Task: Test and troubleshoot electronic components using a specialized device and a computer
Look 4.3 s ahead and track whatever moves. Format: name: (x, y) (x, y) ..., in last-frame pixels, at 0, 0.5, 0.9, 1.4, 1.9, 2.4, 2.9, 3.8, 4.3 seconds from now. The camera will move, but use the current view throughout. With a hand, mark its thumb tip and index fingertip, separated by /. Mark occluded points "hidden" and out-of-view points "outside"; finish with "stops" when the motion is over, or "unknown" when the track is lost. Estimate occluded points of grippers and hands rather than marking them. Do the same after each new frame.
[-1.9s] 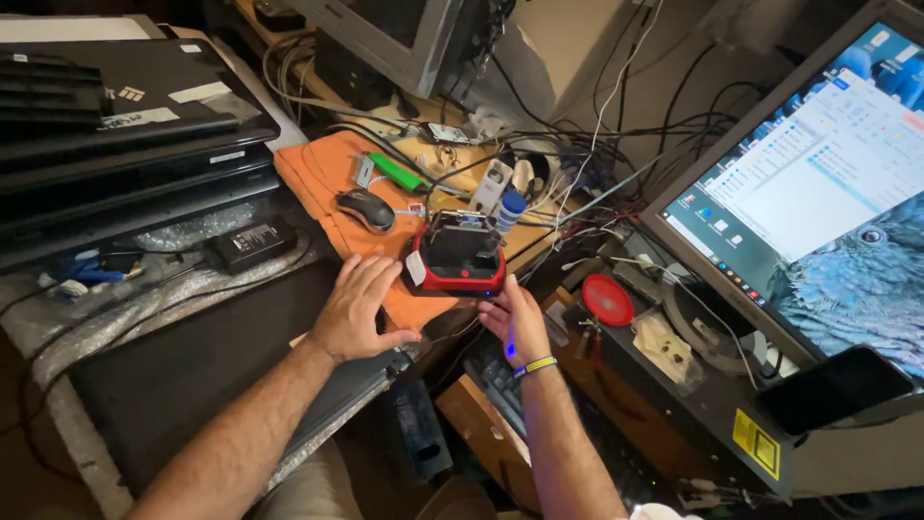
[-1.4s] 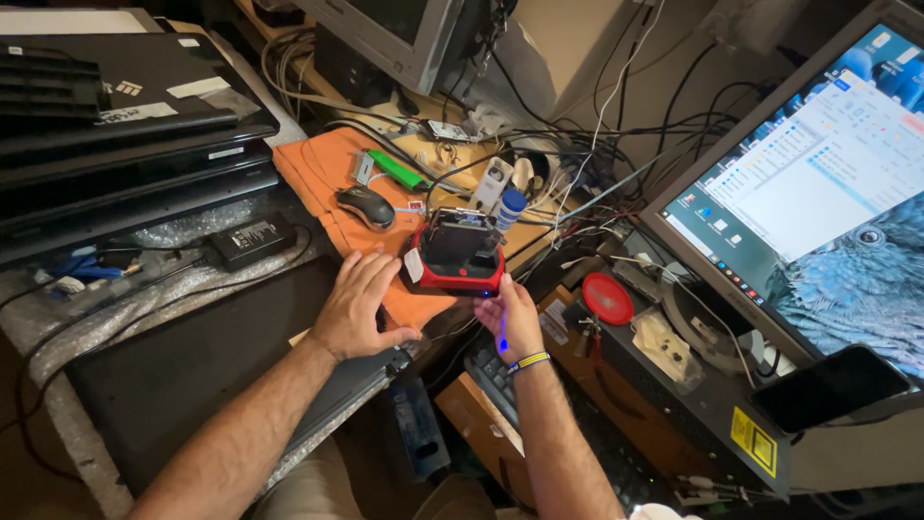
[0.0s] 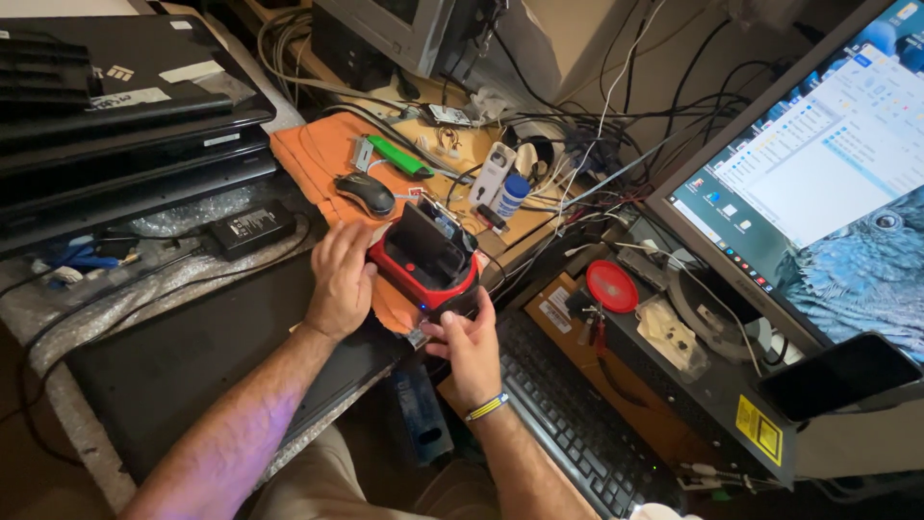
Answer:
left hand: (374, 264)/(369, 230) (369, 258)/(362, 230) (368, 254)/(361, 229) (392, 282)/(361, 224) (393, 289)/(362, 225) stops
right hand: (447, 315)/(481, 292) (441, 322)/(474, 294) (437, 326)/(470, 295) (480, 263)/(478, 251) (476, 260)/(473, 252) (474, 260)/(471, 249) (474, 261)/(471, 251) (472, 263)/(469, 252) (452, 292)/(473, 251)

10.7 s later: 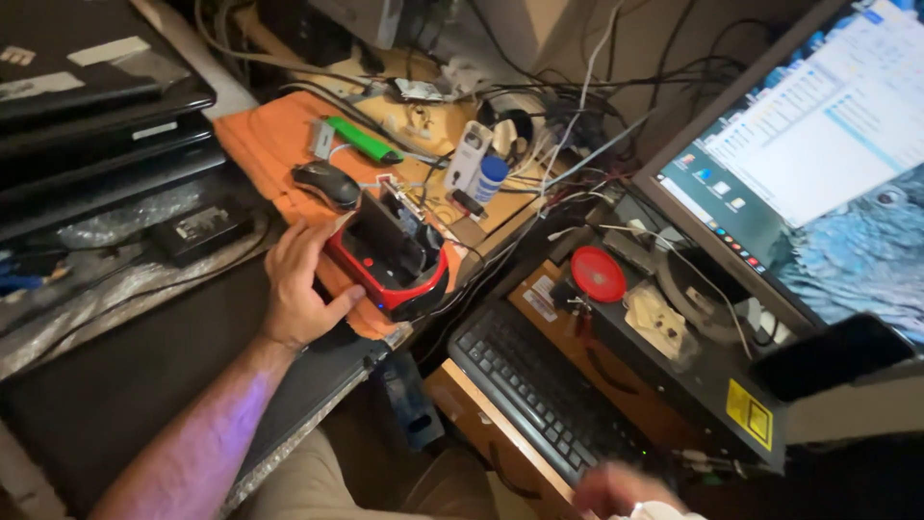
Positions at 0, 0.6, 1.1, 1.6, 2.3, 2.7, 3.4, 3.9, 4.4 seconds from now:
white case and blue-lidded bottle: (476, 166) (473, 165) (471, 167) (480, 161) (494, 70) (452, 91) (447, 88) (451, 115) (451, 115)
right hand: (580, 516)/(577, 502) (457, 181)/(486, 148) (460, 175)/(478, 155) (469, 168)/(490, 151) (484, 68)/(502, 70) (443, 95)/(461, 86) (435, 90)/(473, 76) (476, 145)/(489, 142) (457, 219)/(474, 209)

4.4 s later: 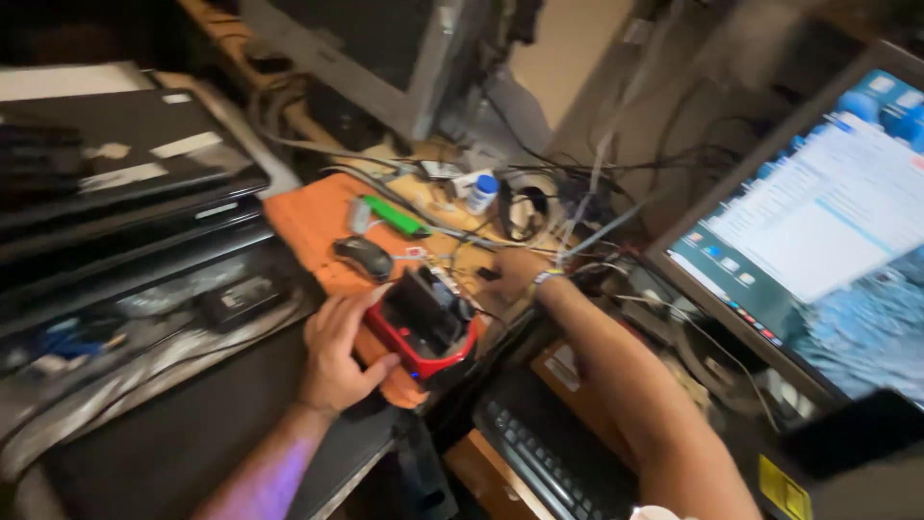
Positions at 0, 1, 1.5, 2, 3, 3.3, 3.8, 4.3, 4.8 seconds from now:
red and black hard drive dock: (424, 326) (429, 321) (428, 320) (419, 330) (414, 328) (415, 332) (416, 332) (429, 331) (461, 313)
small black and red USB stick: (488, 273) (143, 383) (148, 390) stops
left hand: (402, 361)/(376, 295) (397, 366)/(365, 299) (391, 365)/(361, 298) (395, 357)/(375, 298) (395, 365)/(367, 302) (398, 368)/(366, 304) (397, 373)/(366, 304) (407, 371)/(385, 296) (435, 352)/(421, 288)
right hand: (482, 287)/(497, 278) (170, 390)/(150, 368) (208, 399)/(195, 366) (465, 425)/(475, 392) (457, 272)/(456, 274) (460, 265)/(462, 274) (480, 331)/(481, 320) (414, 398)/(491, 330) (450, 380)/(516, 324)

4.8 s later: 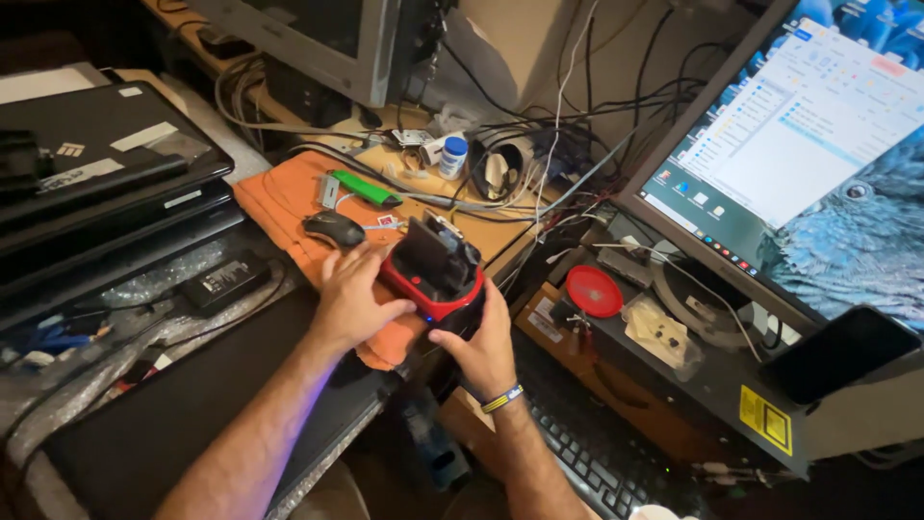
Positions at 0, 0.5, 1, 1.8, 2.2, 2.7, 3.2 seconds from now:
red and black hard drive dock: (435, 270) (450, 256) (458, 241) (456, 241) (456, 238) (462, 233) (462, 233)
left hand: (411, 310)/(390, 249) (428, 290)/(406, 246) (435, 272)/(413, 224) (316, 265)/(309, 245) (345, 314)/(337, 295) (401, 389)/(370, 393) (383, 361)/(358, 370)
right hand: (424, 333)/(487, 274) (439, 314)/(499, 261) (444, 292)/(504, 246) (451, 290)/(503, 244) (454, 293)/(507, 249) outside/(447, 487) outside/(436, 490)

